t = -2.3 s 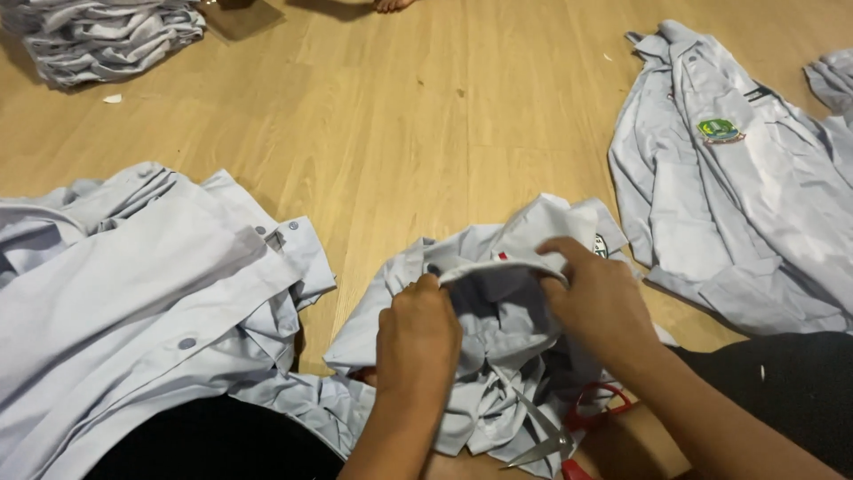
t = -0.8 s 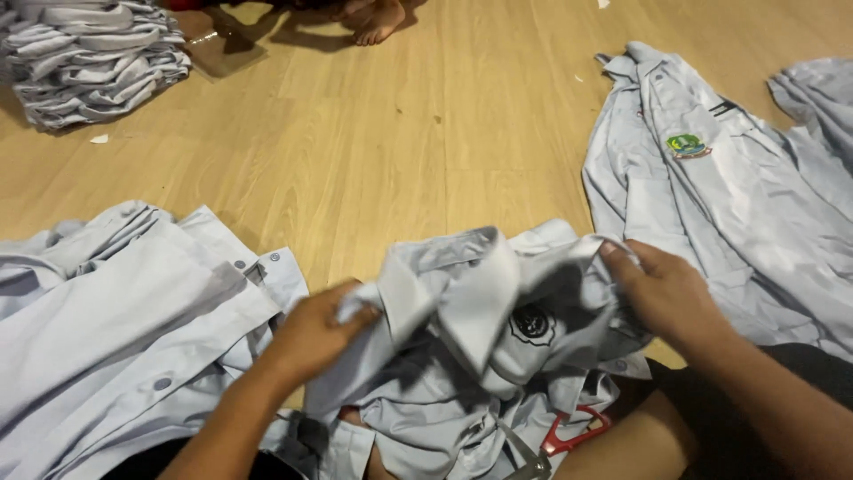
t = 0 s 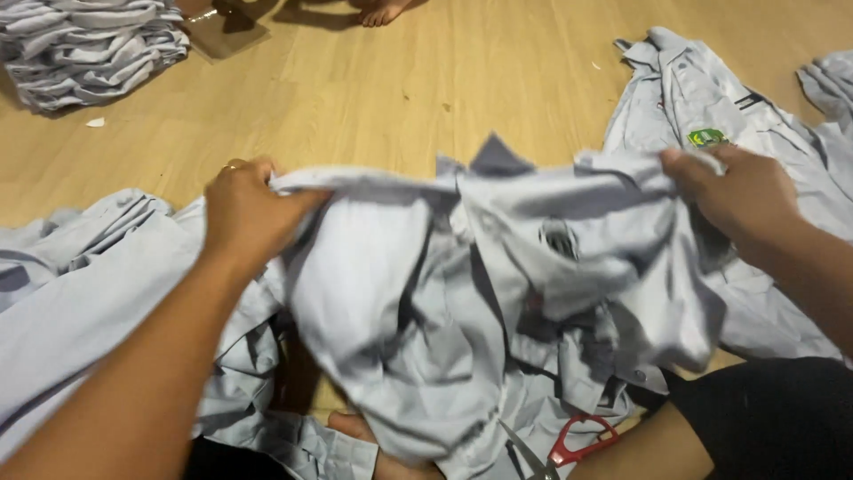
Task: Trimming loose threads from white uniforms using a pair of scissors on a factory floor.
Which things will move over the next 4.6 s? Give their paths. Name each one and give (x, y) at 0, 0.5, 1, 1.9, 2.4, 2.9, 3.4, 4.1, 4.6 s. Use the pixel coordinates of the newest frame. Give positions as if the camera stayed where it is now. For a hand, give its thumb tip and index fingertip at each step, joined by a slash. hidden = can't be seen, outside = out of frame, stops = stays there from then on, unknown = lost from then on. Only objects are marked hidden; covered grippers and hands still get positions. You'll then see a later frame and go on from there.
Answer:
pale grey uniform shirt with STEPHIE name tag: (486, 300) (489, 302) (487, 306) (505, 315) (515, 320) (510, 326) (517, 335) (524, 342) (532, 339)
left hand: (333, 187)/(277, 205) (397, 340)/(367, 311) (340, 285)/(314, 298) (425, 313)/(422, 302) (456, 299)/(412, 275) (487, 278)/(491, 281) (432, 317)/(367, 270) (381, 366)/(389, 387) (471, 342)/(464, 336)
right hand: (665, 152)/(709, 155) (549, 389)/(535, 331) (548, 357)/(547, 326) (544, 305)/(551, 290) (566, 376)/(585, 373) (569, 299)/(551, 309) (585, 372)/(581, 315) (586, 369)/(536, 357) (562, 344)/(593, 339)

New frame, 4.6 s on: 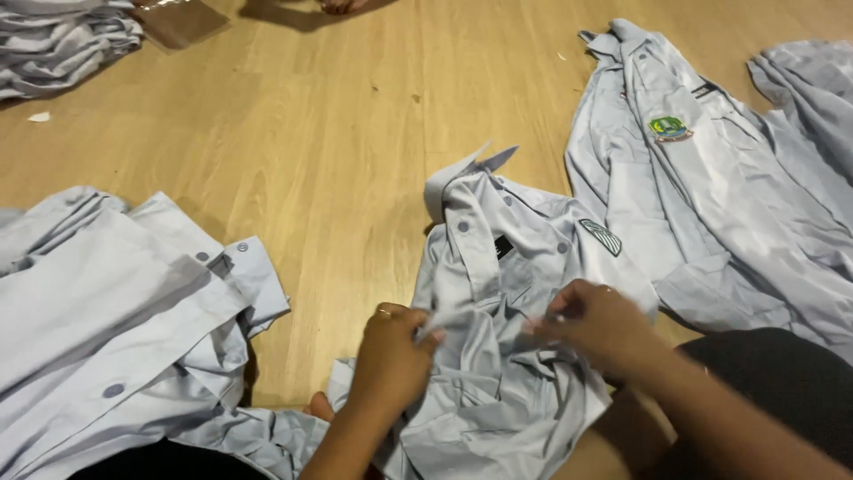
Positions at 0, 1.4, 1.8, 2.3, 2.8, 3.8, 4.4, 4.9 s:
pale grey uniform shirt with STEPHIE name tag: (500, 327) (450, 310) (438, 322) (447, 318) (441, 317) (428, 318) (443, 329) (449, 333)
left hand: (441, 333)/(434, 327) (415, 318)/(391, 316) (255, 347)/(273, 358) (360, 283)/(317, 288) (368, 383)/(343, 315) (415, 341)/(413, 347) (446, 389)/(421, 404) (439, 293)/(414, 265)
right hand: (528, 330)/(558, 323) (455, 394)/(443, 397) (556, 342)/(559, 299) (527, 330)/(516, 295) (487, 410)/(480, 402) (473, 323)/(481, 303) (508, 374)/(473, 346) (475, 305)/(468, 285)

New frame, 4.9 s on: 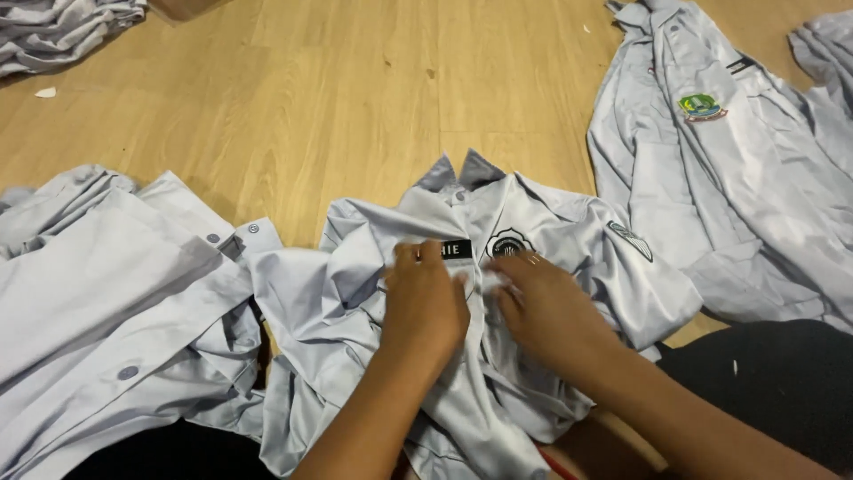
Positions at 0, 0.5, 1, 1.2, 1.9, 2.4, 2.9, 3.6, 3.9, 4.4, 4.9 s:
pale grey uniform shirt with STEPHIE name tag: (469, 320) (467, 333) (472, 335) (474, 333) (476, 341) (476, 341) (481, 352) (480, 350) stops
left hand: (459, 278)/(433, 249) (465, 365)/(449, 310) (460, 356)/(468, 314) (504, 326)/(480, 314) (462, 352)/(469, 309) (459, 361)/(471, 312) (453, 379)/(463, 360) (458, 348)/(445, 373) (474, 366)/(452, 380) (484, 309)/(466, 305) (476, 352)/(463, 339)
right hand: (496, 292)/(490, 271) (485, 370)/(483, 319) (494, 346)/(496, 312) (509, 326)/(499, 319) (497, 347)/(512, 336) (528, 339)/(501, 301) (503, 318)/(520, 345) (534, 339)/(495, 320) (464, 317)/(471, 319) (477, 341)/(488, 340) (491, 320)/(505, 328)

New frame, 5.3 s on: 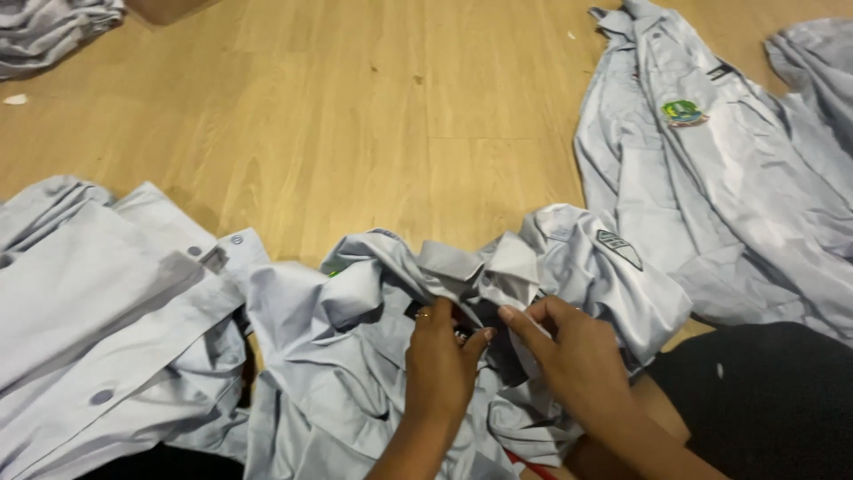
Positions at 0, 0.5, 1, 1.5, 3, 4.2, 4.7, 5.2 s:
left hand: (490, 333)/(463, 320) (443, 337)/(447, 347) (437, 336)/(418, 334) (428, 328)/(412, 321) (507, 373)/(478, 374) (481, 368)/(472, 380) (442, 355)/(463, 338) (486, 345)/(476, 354)
right hand: (508, 312)/(527, 339) (508, 323)/(520, 337) (529, 342)/(511, 346) (457, 334)/(448, 340) (493, 318)/(504, 345) (494, 316)/(483, 303) (493, 286)/(490, 295) (530, 340)/(521, 309)

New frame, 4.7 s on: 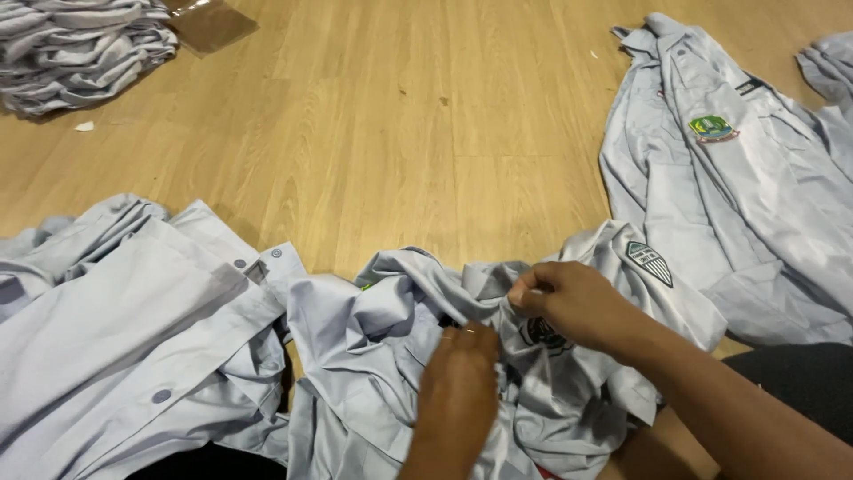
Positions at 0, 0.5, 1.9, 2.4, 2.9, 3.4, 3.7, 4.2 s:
left hand: (469, 367)/(489, 351) (513, 358)/(503, 366) (486, 386)/(479, 397) (483, 383)/(483, 388) (488, 385)/(485, 389) (475, 385)/(484, 394) (481, 376)/(483, 393) (477, 378)/(476, 368)
right hand: (519, 300)/(516, 308) (556, 354)/(547, 323) (494, 390)/(500, 394) (498, 382)/(493, 385) (488, 392)/(499, 397) (483, 404)/(498, 407) (485, 396)/(498, 395) (484, 401)/(499, 402)

